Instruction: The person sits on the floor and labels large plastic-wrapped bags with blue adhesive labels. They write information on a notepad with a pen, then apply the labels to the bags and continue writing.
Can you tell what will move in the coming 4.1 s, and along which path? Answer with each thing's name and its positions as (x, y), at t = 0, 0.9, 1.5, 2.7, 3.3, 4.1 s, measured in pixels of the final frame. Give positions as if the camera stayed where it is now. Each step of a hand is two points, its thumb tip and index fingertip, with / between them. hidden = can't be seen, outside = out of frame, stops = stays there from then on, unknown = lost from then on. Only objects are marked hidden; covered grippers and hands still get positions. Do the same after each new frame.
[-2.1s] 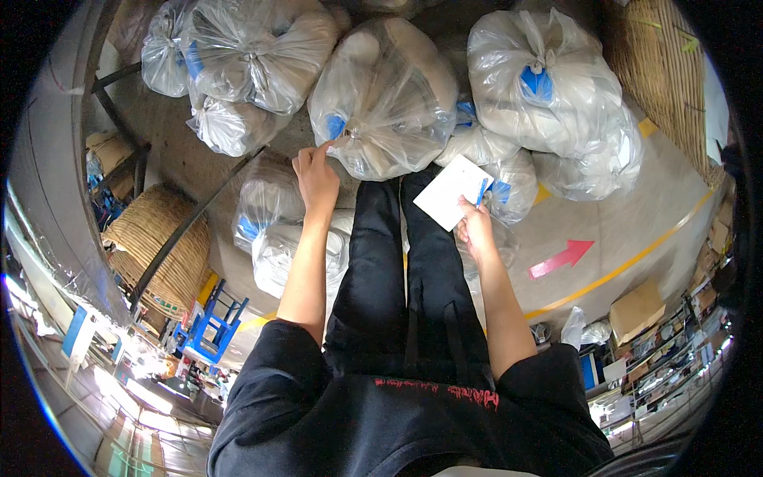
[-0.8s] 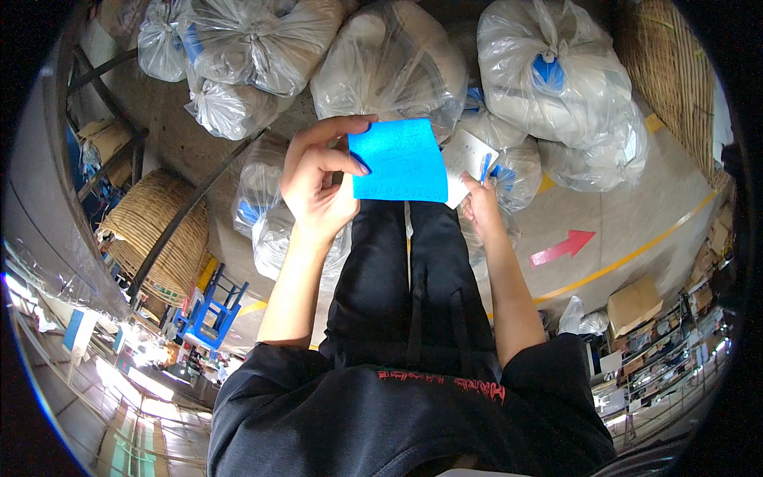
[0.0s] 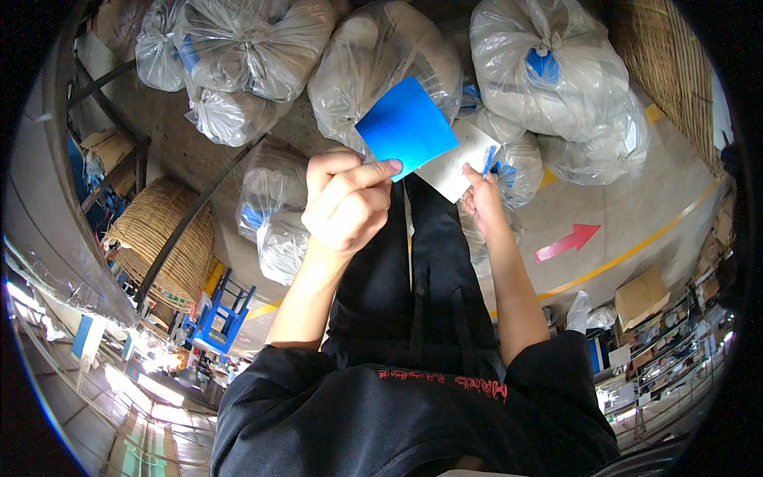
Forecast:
folded white note paper: (459, 161) (461, 143) (451, 157) (440, 178) (444, 175) (442, 206)
blue ballpoint pen: (489, 162) (504, 180) (499, 182) (512, 269) (504, 237) (513, 297)
blue label: (407, 126) (424, 161) (387, 166) (373, 133) (367, 137) (385, 139)
left hand: (384, 168)/(381, 191) (354, 153)/(356, 123) (348, 146)/(366, 111) (377, 155)/(400, 141) (342, 151)/(387, 136) (397, 167)/(404, 150)
right hand: (466, 166)/(468, 174) (464, 182)/(461, 157) (462, 186)/(459, 168) (451, 293)/(474, 228) (465, 193)/(478, 159) (490, 242)/(475, 248)

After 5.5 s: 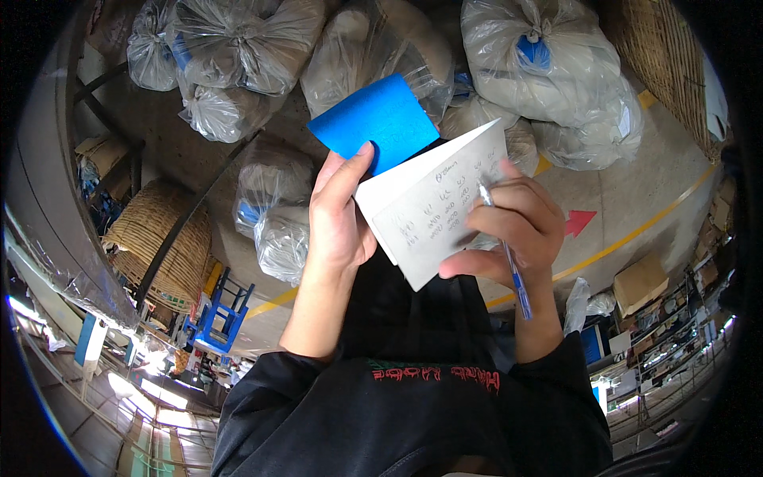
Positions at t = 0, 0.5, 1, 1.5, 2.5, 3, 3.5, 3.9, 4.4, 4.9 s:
folded white note paper: (435, 205) (447, 191) (428, 187) (430, 184) (473, 155) (473, 145) (473, 143) (453, 158) (430, 191) (453, 199)
blue ballpoint pen: (509, 254) (482, 247) (474, 242) (494, 237) (507, 249) (504, 253) (508, 244) (530, 200) (473, 186) (486, 194)
blue label: (376, 123) (389, 135) (386, 137) (397, 147) (363, 127) (363, 125) (362, 125) (351, 154) (351, 142) (343, 103)
left hand: (362, 147)/(378, 124) (385, 164)/(397, 132) (377, 158)/(406, 147) (394, 186)/(408, 151) (349, 147)/(382, 143) (350, 149)/(388, 143) (348, 149)/(383, 145) (345, 169)/(356, 160) (346, 147)/(357, 144) (332, 100)/(323, 108)
right hand: (445, 271)/(476, 219) (420, 264)/(453, 222) (418, 246)/(454, 204) (456, 224)/(473, 191) (479, 205)/(459, 223) (481, 194)/(464, 212) (477, 181)/(465, 207) (481, 189)/(470, 194) (459, 191)/(462, 170) (478, 197)/(486, 178)

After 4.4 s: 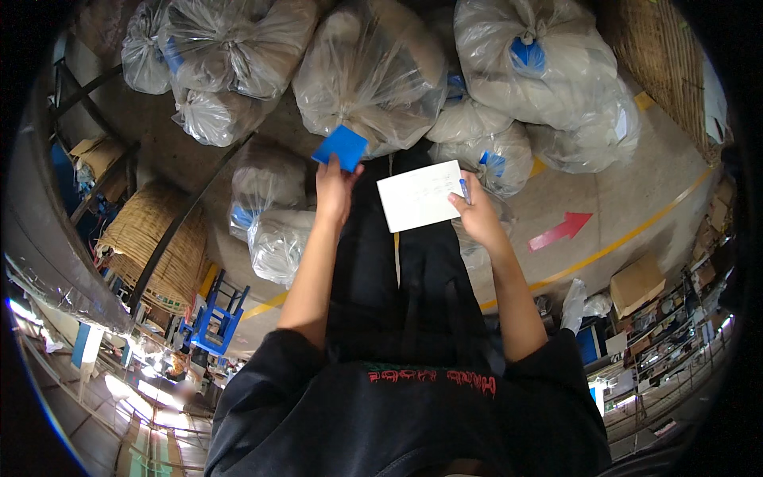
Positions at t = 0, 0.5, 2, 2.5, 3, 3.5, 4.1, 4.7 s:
folded white note paper: (421, 196) (446, 203) (441, 200) (443, 201) (450, 196) (457, 203) (440, 215) (432, 229)
blue ballpoint pen: (465, 191) (479, 198) (471, 195) (471, 193) (483, 187) (488, 190) (465, 192) (442, 198)
blue label: (341, 147) (335, 107) (333, 101) (333, 108) hidden hidden (339, 257) (278, 330)
large clear plastic bag of white goods: (371, 76) (371, 76) (371, 76) (371, 76) (373, 76) (346, 103) (266, 251) (235, 314)
left hand: (336, 152)/(347, 149) (323, 104)/(315, 112) (335, 122)/(329, 115) (338, 124)/(337, 123) (360, 123)/(334, 99) (362, 131)/(347, 137) (323, 254)/(330, 250) (261, 333)/(274, 326)
right hand: (450, 196)/(454, 174) (471, 201)/(479, 182) (465, 198)/(471, 181) (466, 199)/(471, 181) (474, 194)/(478, 177) (480, 198)/(485, 181) (453, 206)/(454, 184) (438, 219)/(441, 196)

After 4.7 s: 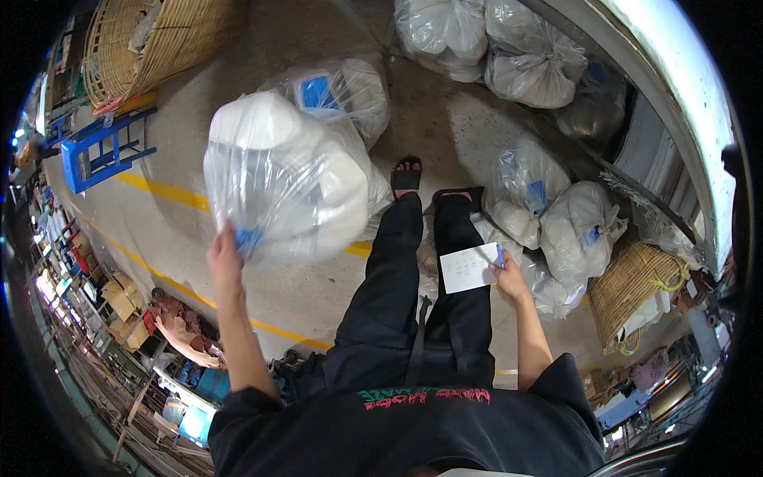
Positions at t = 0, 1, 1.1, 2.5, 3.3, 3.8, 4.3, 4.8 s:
folded white note paper: (470, 268) (450, 322) (451, 319) (589, 146) (583, 145) (587, 150) (588, 150) (585, 144)
blue ballpoint pen: (501, 256) (479, 328) (480, 326) (585, 183) stops
large clear plastic bag of white goods: (287, 178) (351, 184) (351, 184) hidden hidden hidden hidden hidden
left hand: (224, 225)/(240, 231) (409, 305)/(393, 303) (411, 304)/(391, 304) (620, 250)/(622, 244) (630, 223)/(624, 221) (583, 87)/(592, 76) (582, 85)/(589, 76) (577, 72)/(582, 65)
right hand: (490, 267)/(495, 254) (469, 333)/(474, 316) (468, 333)/(473, 317) (583, 165)/(582, 161) stops

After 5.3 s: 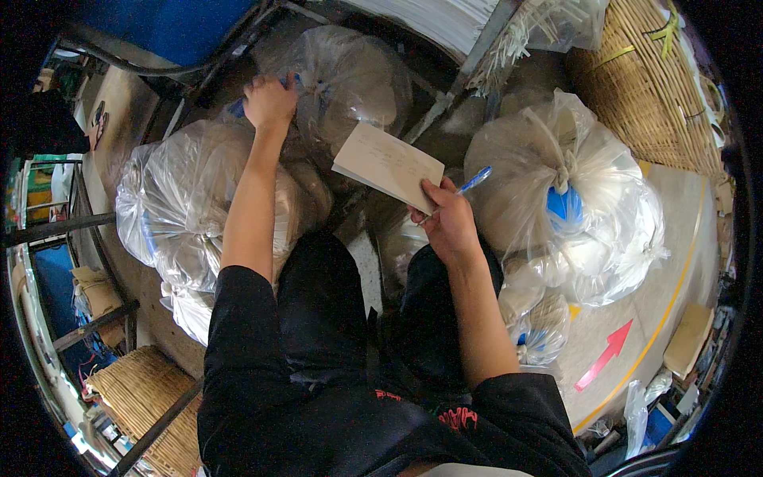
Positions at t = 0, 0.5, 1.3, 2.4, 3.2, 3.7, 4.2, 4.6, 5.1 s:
folded white note paper: (389, 167) (386, 167) (388, 168) (383, 170) (392, 163) (418, 155) (407, 152) (395, 155) (363, 185)
blue ballpoint pen: (460, 191) (457, 190) (459, 192) (453, 193) (461, 190) (467, 186) (470, 181) (462, 176) (443, 181)
blue label: (290, 82) (290, 82) hidden (327, 72) (317, 109) (299, 263) (249, 425) outside (189, 447)
left hand: (294, 87)/(279, 91) (317, 104)/(307, 95) (313, 98)/(308, 80) (314, 70)/(313, 64) (267, 109)/(267, 94) (266, 185)/(278, 159) (235, 227)/(256, 208) (211, 292)/(231, 275) (220, 305)/(241, 290)
right hand: (428, 178)/(418, 175) (424, 178)/(416, 174) (423, 178)/(415, 175) (419, 181)/(410, 174) (429, 176)/(424, 170) (437, 173)/(434, 164) (439, 165)/(438, 165) (430, 167)/(431, 161) (402, 190)/(400, 175)

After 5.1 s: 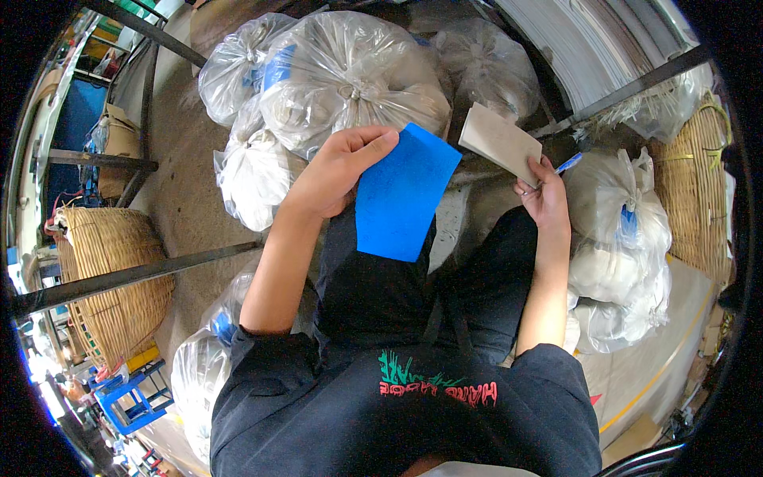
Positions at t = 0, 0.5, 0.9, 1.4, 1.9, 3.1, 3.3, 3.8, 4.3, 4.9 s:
folded white note paper: (501, 143) (445, 202) (441, 205) (438, 204) (439, 191) (389, 216) (389, 237) (372, 264) stops
blue ballpoint pen: (560, 169) (517, 173) (506, 181) (503, 183) (509, 179) (511, 202) (461, 208) (423, 204) (419, 207) (435, 196)
blue label: (403, 191) (366, 180) (362, 179) (362, 177) (365, 172) (361, 154) (366, 165) (364, 199) stops
left hand: (393, 136)/(409, 142) (372, 144)/(383, 146) (356, 160)/(388, 143) (341, 161)/(365, 146) (340, 191)/(359, 163) (361, 201)/(360, 164) (359, 220)/(360, 178) (356, 241)/(365, 200) stops
right hand: (532, 160)/(529, 152) (480, 188)/(471, 172) (471, 195)/(465, 181) (468, 196)/(463, 182) (472, 186)/(466, 169) (496, 166)/(468, 181) (429, 165)/(419, 179) (402, 166)/(390, 195) (398, 166)/(394, 187) (417, 157)/(407, 181)

